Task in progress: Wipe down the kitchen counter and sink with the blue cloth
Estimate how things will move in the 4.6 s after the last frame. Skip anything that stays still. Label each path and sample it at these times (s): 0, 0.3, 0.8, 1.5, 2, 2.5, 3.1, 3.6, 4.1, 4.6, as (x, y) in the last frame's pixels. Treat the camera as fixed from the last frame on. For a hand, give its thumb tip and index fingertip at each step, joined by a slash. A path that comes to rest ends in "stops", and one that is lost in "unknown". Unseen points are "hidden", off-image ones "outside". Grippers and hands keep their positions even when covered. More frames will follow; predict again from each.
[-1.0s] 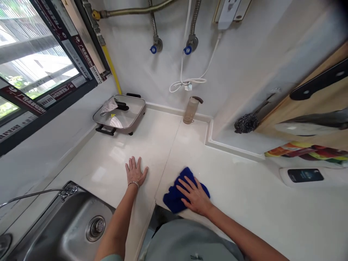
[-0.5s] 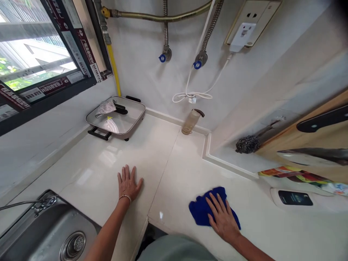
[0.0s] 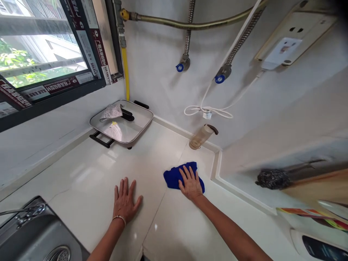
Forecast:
blue cloth: (183, 178) (176, 161) (176, 149) (192, 233) (191, 209) (193, 165) (199, 157) (193, 183) (218, 248) (223, 248)
right hand: (181, 181)/(180, 169) (173, 164)/(173, 154) (172, 151)/(173, 143) (190, 239)/(188, 221) (187, 213)/(186, 197) (189, 165)/(192, 156) (194, 156)/(198, 150) (189, 183)/(193, 173) (216, 257)/(217, 240) (221, 254)/(222, 237)

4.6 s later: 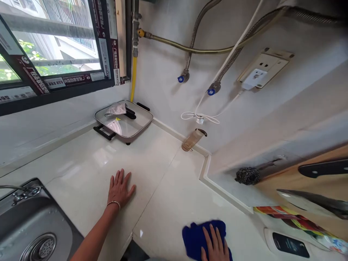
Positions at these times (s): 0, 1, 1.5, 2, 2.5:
blue cloth: (206, 240) (166, 170) (177, 214) outside (238, 216)
right hand: (203, 246)/(205, 229) (163, 172)/(165, 162) (176, 221)/(174, 203) outside/(237, 251) (229, 210)/(239, 209)

